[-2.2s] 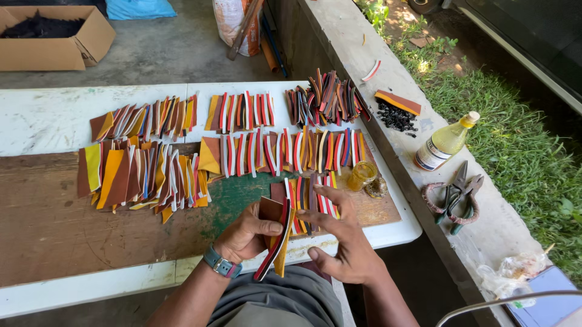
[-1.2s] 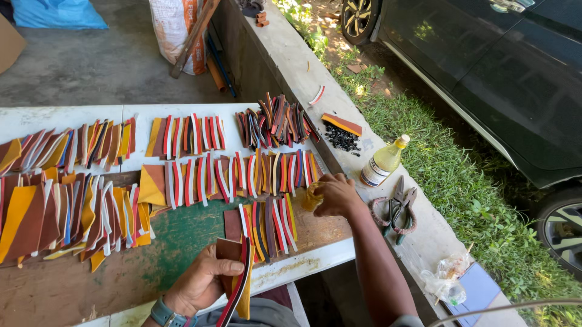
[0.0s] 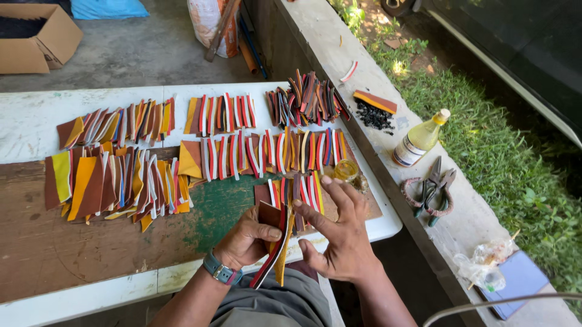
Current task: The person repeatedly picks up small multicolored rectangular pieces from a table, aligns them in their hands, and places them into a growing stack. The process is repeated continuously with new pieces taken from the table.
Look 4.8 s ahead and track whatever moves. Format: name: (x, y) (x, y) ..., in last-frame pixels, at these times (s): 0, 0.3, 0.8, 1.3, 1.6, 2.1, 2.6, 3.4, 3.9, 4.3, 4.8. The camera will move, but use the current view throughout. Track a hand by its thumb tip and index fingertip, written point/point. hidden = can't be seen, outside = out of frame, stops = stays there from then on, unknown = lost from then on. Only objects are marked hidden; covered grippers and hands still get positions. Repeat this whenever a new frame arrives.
left hand: (277, 232)/(288, 221) (276, 233)/(284, 224) (272, 229)/(281, 219) (274, 235)/(279, 225) (267, 229)/(276, 222) (267, 230)/(274, 221) (259, 224)/(265, 220) (267, 221)/(275, 213) (269, 226)/(275, 218) (265, 229)/(274, 221) (265, 211)/(264, 191)
right hand: (301, 245)/(298, 207) (301, 251)/(293, 212) (294, 265)/(291, 224) (286, 255)/(285, 215) (286, 269)/(284, 234) (280, 266)/(284, 231) (350, 197)/(353, 172) (341, 220)/(337, 191) (297, 271)/(284, 234) (289, 267)/(282, 231) (278, 238)/(302, 196)

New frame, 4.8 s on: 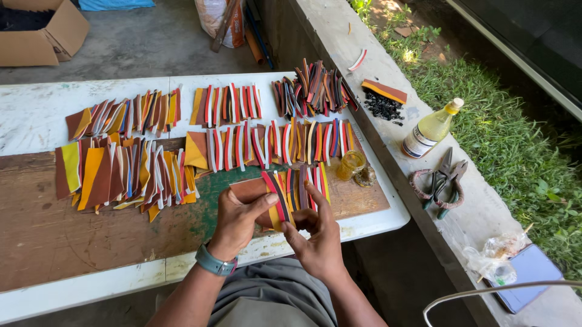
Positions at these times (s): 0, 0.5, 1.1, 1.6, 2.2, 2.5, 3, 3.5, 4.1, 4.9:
left hand: (272, 199)/(271, 179) (264, 210)/(260, 200) (256, 204)/(256, 186) (276, 192)/(273, 176) (271, 198)/(272, 183) (270, 197)/(269, 180) (262, 213)/(271, 186) (254, 212)/(260, 179) (258, 208)/(265, 189) (277, 214)/(287, 196)
right hand: (285, 227)/(309, 184) (330, 192)/(351, 154) (355, 187)/(352, 166) (302, 218)/(322, 181) (279, 213)/(304, 190) (279, 211)/(304, 191) (289, 242)/(294, 198) (270, 263)/(270, 227) (352, 186)/(352, 164) (303, 261)/(294, 215)

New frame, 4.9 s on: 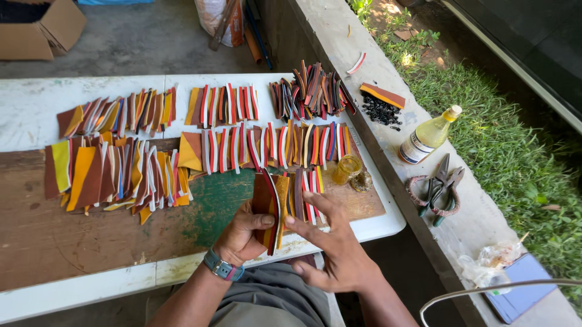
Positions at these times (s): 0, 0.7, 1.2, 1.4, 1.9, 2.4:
left hand: (272, 219)/(283, 201) (263, 224)/(275, 204) (257, 216)/(267, 195) (256, 213)/(265, 193) (267, 213)/(278, 196) (271, 217)/(281, 198)
right hand: (297, 267)/(289, 220) (278, 280)/(273, 243) (294, 276)/(292, 244) (362, 187)/(361, 168) (352, 185)/(354, 173) (313, 266)/(292, 220)

